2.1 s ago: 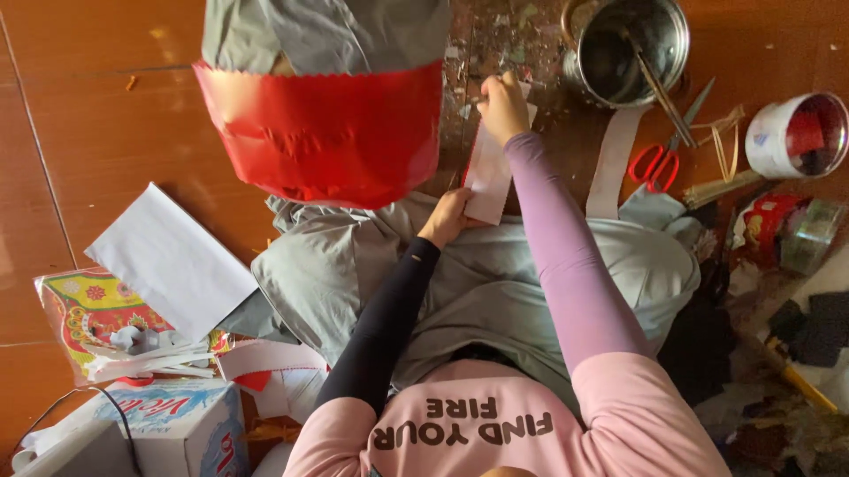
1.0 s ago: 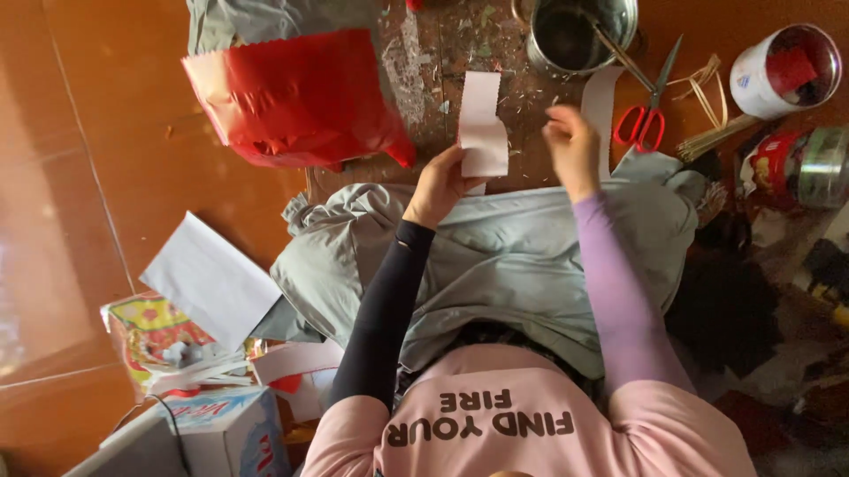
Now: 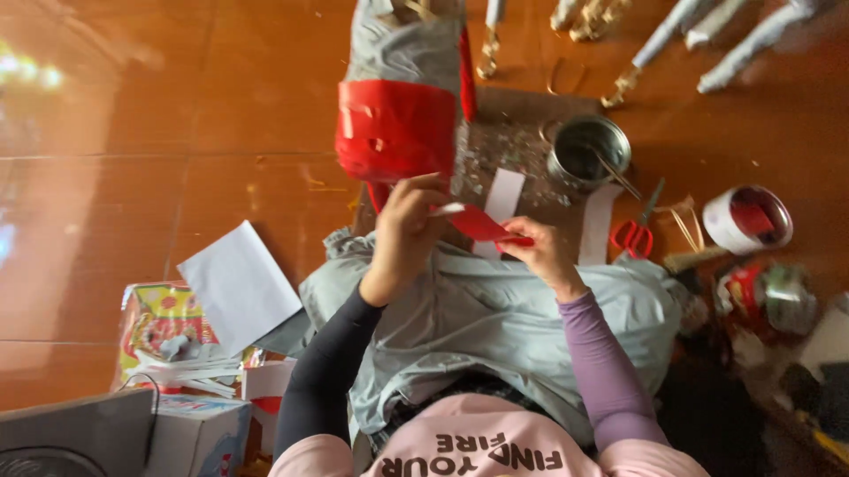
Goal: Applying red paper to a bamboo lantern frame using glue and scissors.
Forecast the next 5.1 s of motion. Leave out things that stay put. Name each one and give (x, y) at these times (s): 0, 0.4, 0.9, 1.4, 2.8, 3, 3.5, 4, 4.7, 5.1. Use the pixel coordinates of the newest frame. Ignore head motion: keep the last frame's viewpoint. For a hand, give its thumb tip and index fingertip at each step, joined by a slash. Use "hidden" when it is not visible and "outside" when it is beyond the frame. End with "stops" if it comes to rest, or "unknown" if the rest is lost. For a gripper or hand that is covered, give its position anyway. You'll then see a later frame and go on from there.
red paper strip with white back: (478, 224) (376, 62) (384, 55) (389, 57) (386, 71) (386, 71) (397, 89) stops
thin glue brush: (610, 170) (610, 170) (610, 170) (610, 170) (610, 170) (610, 170) (610, 170) (610, 170) (595, 162) (571, 173)
left hand: (450, 221)/(448, 204) (284, 70)/(282, 68) (303, 73)/(306, 43) (317, 80)/(323, 61) (322, 114)/(336, 99) (321, 116)/(337, 102) (297, 177)/(296, 163) (489, 245)/(477, 235) (483, 236)/(477, 233) (481, 228)/(478, 234)
right hand: (500, 244)/(498, 228) (482, 58)/(481, 72) (464, 56)/(461, 73) (455, 69)/(464, 84) (445, 103)/(448, 75) (445, 105)/(448, 80) (467, 182)/(487, 156) (529, 227)/(533, 233) (611, 197)/(610, 178) (577, 208)/(574, 197)

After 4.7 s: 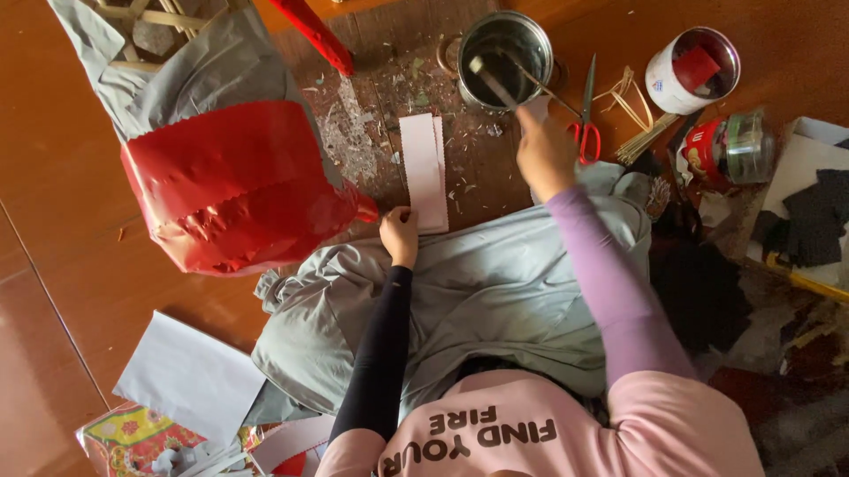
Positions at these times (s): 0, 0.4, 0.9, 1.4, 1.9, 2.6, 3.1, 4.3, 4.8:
red paper strip with white back: (422, 172) (406, 190) (277, 204) (231, 201) (202, 185) (218, 177) (226, 179) (447, 299) (391, 313)
thin glue brush: (501, 93) (481, 112) (425, 180) (419, 198) (432, 253) (385, 156) (388, 161) (473, 100) (473, 100)
left hand: (416, 212)/(408, 211) (410, 207)/(410, 212) (412, 214)/(414, 206) (411, 212)/(424, 211) (401, 207)/(415, 200) (406, 215)/(419, 207) (408, 218)/(421, 211) (385, 219)/(398, 211) (339, 232)/(351, 222)
right hand: (532, 130)/(524, 107) (501, 153)/(493, 139) (466, 203)/(452, 189) (467, 231)/(447, 213) (475, 290)/(462, 268) (415, 187)/(411, 166) (424, 200)/(409, 175) (430, 228)/(411, 228) (387, 243)/(385, 237)

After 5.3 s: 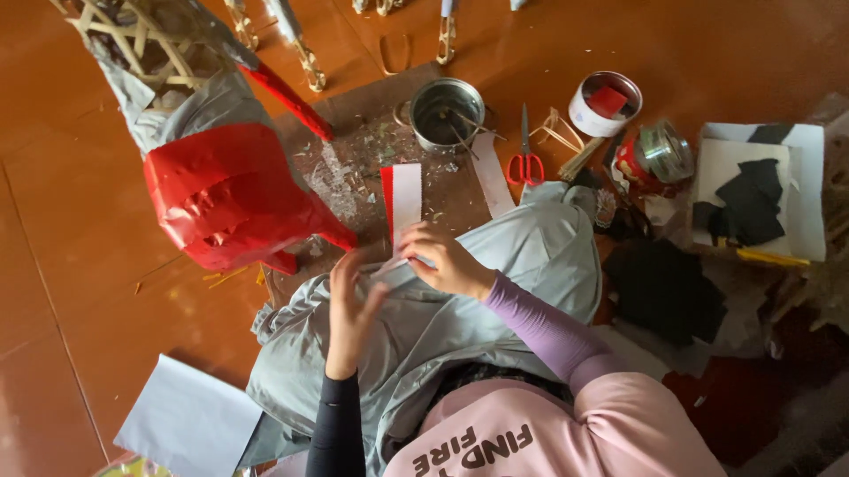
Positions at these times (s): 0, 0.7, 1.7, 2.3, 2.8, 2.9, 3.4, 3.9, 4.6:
red paper strip with white back: (391, 268) (299, 257) (201, 154) (197, 145) (201, 145) (203, 146) (189, 145) (198, 146) (194, 163)
left hand: (375, 278)/(360, 251) (227, 298)/(201, 292) (136, 207)/(138, 184) (156, 196)/(158, 176) (166, 197)/(171, 177) (165, 198)/(170, 177) (143, 213)/(152, 178) (158, 216)/(169, 184) (116, 146)/(156, 135)
right hand: (409, 262)/(404, 260) (388, 220)/(385, 213) (267, 107)/(302, 134) (270, 116)/(277, 141) (268, 124)/(238, 141) (272, 124)/(245, 136) (283, 139)/(274, 109) (287, 151)/(278, 127) (209, 109)/(209, 58)

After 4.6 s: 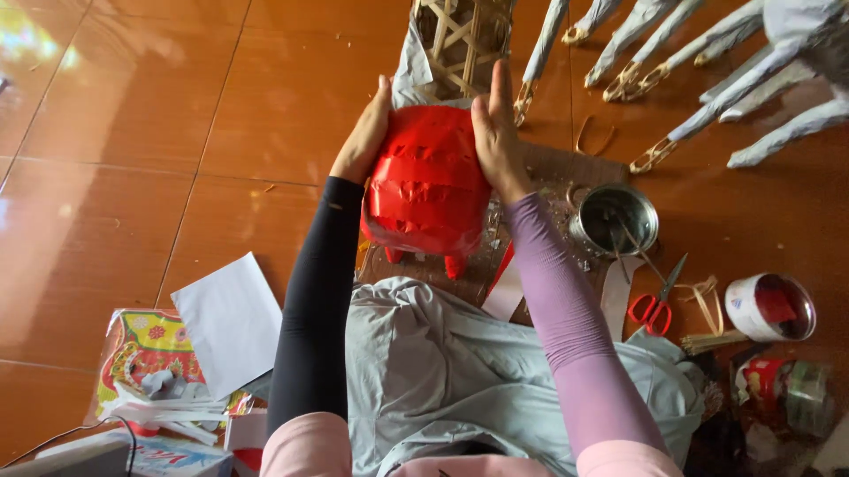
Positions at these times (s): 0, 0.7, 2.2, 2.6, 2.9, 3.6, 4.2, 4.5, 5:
red paper strip with white back: (432, 127) (456, 146) stops
red paper strip with white back: (507, 289) (507, 289) (507, 289) (507, 289) (611, 274) (590, 264) (555, 254) (535, 248) (530, 239)
thin glue brush: (620, 254) (620, 254) (620, 254) (620, 254) (635, 242) (598, 249) (529, 263) (504, 242) (525, 333)
left hand: (384, 78)/(404, 83) (381, 75)/(409, 66) (395, 281)/(405, 278) (521, 310)/(506, 294) (505, 310)/(498, 297) (494, 287)/(490, 288) (495, 299)/(503, 291) (493, 301)/(502, 295) (493, 291)/(496, 293)
right hand: (479, 96)/(503, 56) (502, 68)/(500, 53) (508, 278)/(508, 266) (587, 283)/(585, 284) (626, 260)/(646, 234) (613, 288)/(603, 277) (556, 299)/(551, 282) (525, 269)/(519, 259) (548, 361)/(541, 343)

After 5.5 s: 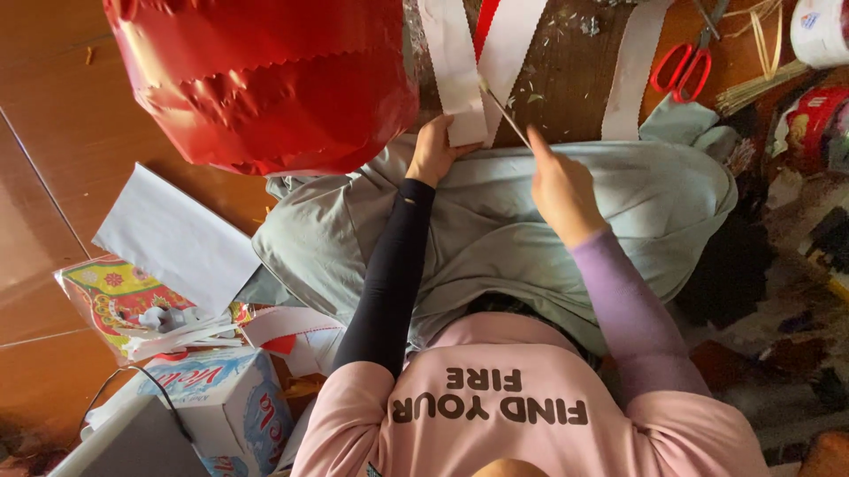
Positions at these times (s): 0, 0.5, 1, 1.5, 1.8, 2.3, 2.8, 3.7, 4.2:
red paper strip with white back: (455, 69) (460, 60) (461, 58) (469, 69) (488, 68) (490, 88) (479, 112) (462, 133) (481, 147)
thin glue brush: (507, 117) (460, 16) (442, 21) (493, 20) (502, 31) outside (645, 62) stops
left hand: (452, 115)/(467, 111) (453, 114)/(471, 106) (456, 114)/(468, 113) (458, 118)/(474, 111) (470, 123)/(480, 114) (450, 116)/(453, 120) (433, 127)/(446, 119) stops
right hand: (543, 166)/(533, 129) (493, 76)/(475, 37) (479, 73)/(464, 44) (519, 78)/(507, 52) (525, 83)/(512, 59) (620, 4)/(612, 1) (496, 150)/(492, 144) (446, 187)/(453, 173) (480, 170)/(468, 154)

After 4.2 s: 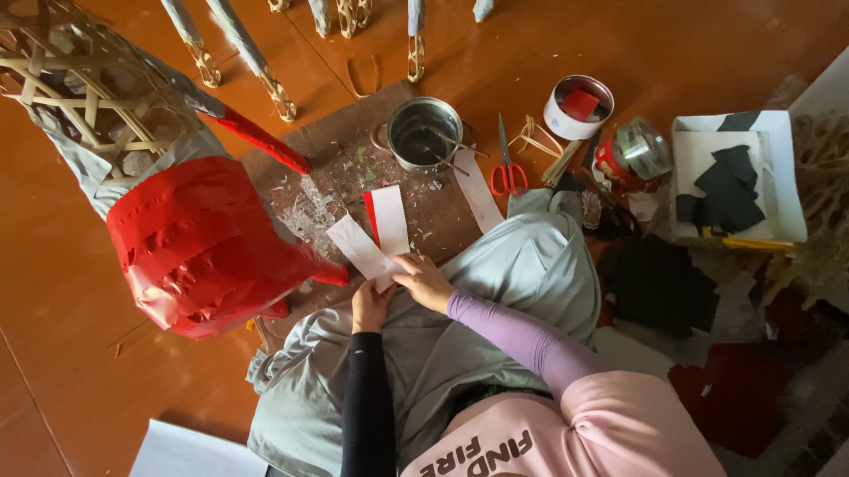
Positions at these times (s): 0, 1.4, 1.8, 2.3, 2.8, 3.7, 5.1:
red paper strip with white back: (363, 252) (364, 253) (363, 253) (353, 265) (212, 271) (155, 208) (168, 200)
bamboo lantern frame with red and grey paper: (163, 170) (163, 170) (163, 170) (163, 170) (163, 170) (152, 197) (173, 195)
left hand: (371, 276)/(378, 269) (386, 280)/(382, 277) (379, 280)/(376, 276) (328, 313)/(318, 302) (89, 341)/(79, 345) (108, 260)/(96, 231) (115, 259)/(158, 236)
right hand: (406, 282)/(391, 274) (400, 274)/(392, 265) (396, 271)/(388, 262) (373, 286)/(351, 236) (317, 237)/(304, 227) (222, 180)/(211, 154) (227, 219)/(213, 212)

